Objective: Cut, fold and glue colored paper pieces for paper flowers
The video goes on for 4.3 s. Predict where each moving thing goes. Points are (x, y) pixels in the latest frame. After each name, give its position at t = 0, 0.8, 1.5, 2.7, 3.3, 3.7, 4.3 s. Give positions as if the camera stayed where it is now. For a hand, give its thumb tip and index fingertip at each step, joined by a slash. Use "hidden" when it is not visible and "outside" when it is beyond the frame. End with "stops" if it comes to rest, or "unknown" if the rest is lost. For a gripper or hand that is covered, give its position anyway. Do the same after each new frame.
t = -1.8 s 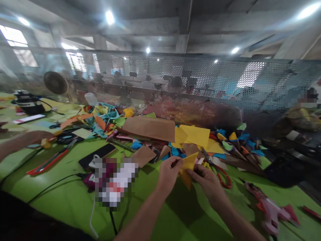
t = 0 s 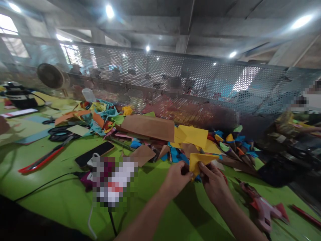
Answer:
small folded yellow paper: (199, 162) (194, 167) (196, 169) (191, 166) (190, 164) (192, 166) (191, 162)
left hand: (192, 174)/(191, 173) (189, 162)/(187, 165) (190, 165)/(189, 165) (183, 161)/(182, 166) (187, 159)/(184, 166) (189, 161)/(187, 169) (190, 163)/(186, 168)
right hand: (200, 162)/(201, 160) (193, 167)/(193, 165) (198, 168)/(197, 163) (201, 163)/(193, 160) (197, 170)/(193, 158) (196, 169)/(195, 162) (197, 165)/(192, 165)

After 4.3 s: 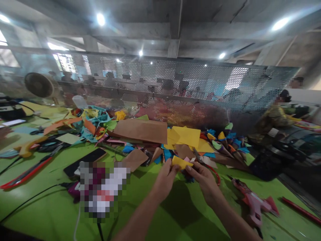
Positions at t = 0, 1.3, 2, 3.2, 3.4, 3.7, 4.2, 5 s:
small folded yellow paper: (181, 163) (189, 160) (180, 168) (184, 169) (185, 171) (184, 169) (183, 164) (188, 163)
left hand: (180, 164)/(177, 169) (177, 167)/(179, 158) (178, 163)/(178, 165) (181, 166)/(179, 175) (182, 167)/(182, 175) (180, 164)/(180, 172) (178, 165)/(180, 170) (178, 168)/(174, 175)
right hand: (186, 166)/(183, 166) (196, 160)/(198, 163) (187, 167)/(186, 168) (191, 162)/(187, 158) (191, 164)/(187, 163) (191, 164)/(186, 162) (185, 168)/(184, 166) (183, 171)/(181, 171)

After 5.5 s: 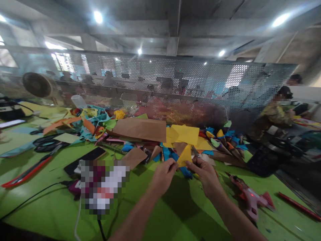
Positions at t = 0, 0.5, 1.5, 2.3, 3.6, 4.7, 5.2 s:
small folded yellow paper: (185, 157) (184, 166) (175, 166) (173, 170) (175, 168) (149, 149) (149, 149)
left hand: (177, 163)/(173, 171) (173, 159)/(172, 166) (175, 159)/(175, 163) (171, 156)/(169, 162) (164, 154)/(165, 160) (178, 172)/(179, 176) (177, 170)/(178, 175)
right hand: (187, 160)/(191, 166) (183, 167)/(182, 163) (181, 168)/(179, 163) (179, 170)/(179, 171) (183, 167)/(183, 164) (183, 141)/(184, 138) (187, 140)/(188, 137)

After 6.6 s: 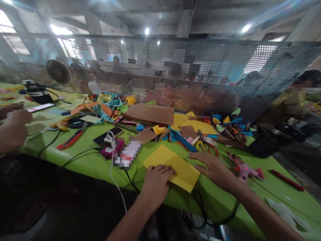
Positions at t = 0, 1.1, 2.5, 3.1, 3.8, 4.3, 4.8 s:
yellow paper sheet: (172, 167) (166, 159) (168, 158) stops
left hand: (166, 180)/(176, 172) (162, 166)/(163, 169) (161, 166)/(164, 159) (162, 166)/(164, 160) (162, 167)/(163, 161) (162, 166)/(164, 160) (162, 164)/(166, 158)
right hand: (195, 165)/(188, 158) (194, 170)/(186, 160) (201, 173)/(187, 165) (201, 181)/(185, 166) stops

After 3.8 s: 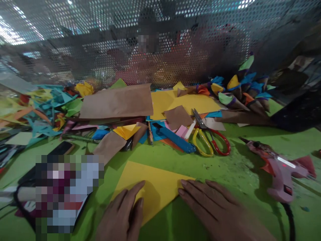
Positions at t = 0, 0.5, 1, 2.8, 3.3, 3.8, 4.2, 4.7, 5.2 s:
yellow paper sheet: (148, 191) (148, 191) (145, 191) (144, 195) (149, 192) (154, 193) (173, 194) (169, 193) (175, 207)

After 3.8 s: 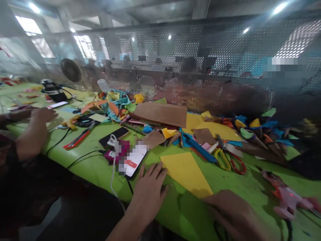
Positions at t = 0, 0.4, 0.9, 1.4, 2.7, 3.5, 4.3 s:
yellow paper sheet: (187, 173) (197, 182) (195, 180) (199, 187) (189, 180) (200, 189) (200, 156)
left hand: (167, 180)/(169, 170) (174, 169)/(171, 151) (176, 169)/(172, 158) (172, 168)/(176, 168) (190, 195)/(183, 172) (187, 191)/(185, 172) (197, 168)/(189, 151)
right hand: (211, 201)/(203, 197) (194, 168)/(185, 149) (193, 167)/(185, 155) (200, 169)/(196, 170) (191, 189)/(186, 170) (199, 177)/(195, 170) (204, 169)/(202, 163)

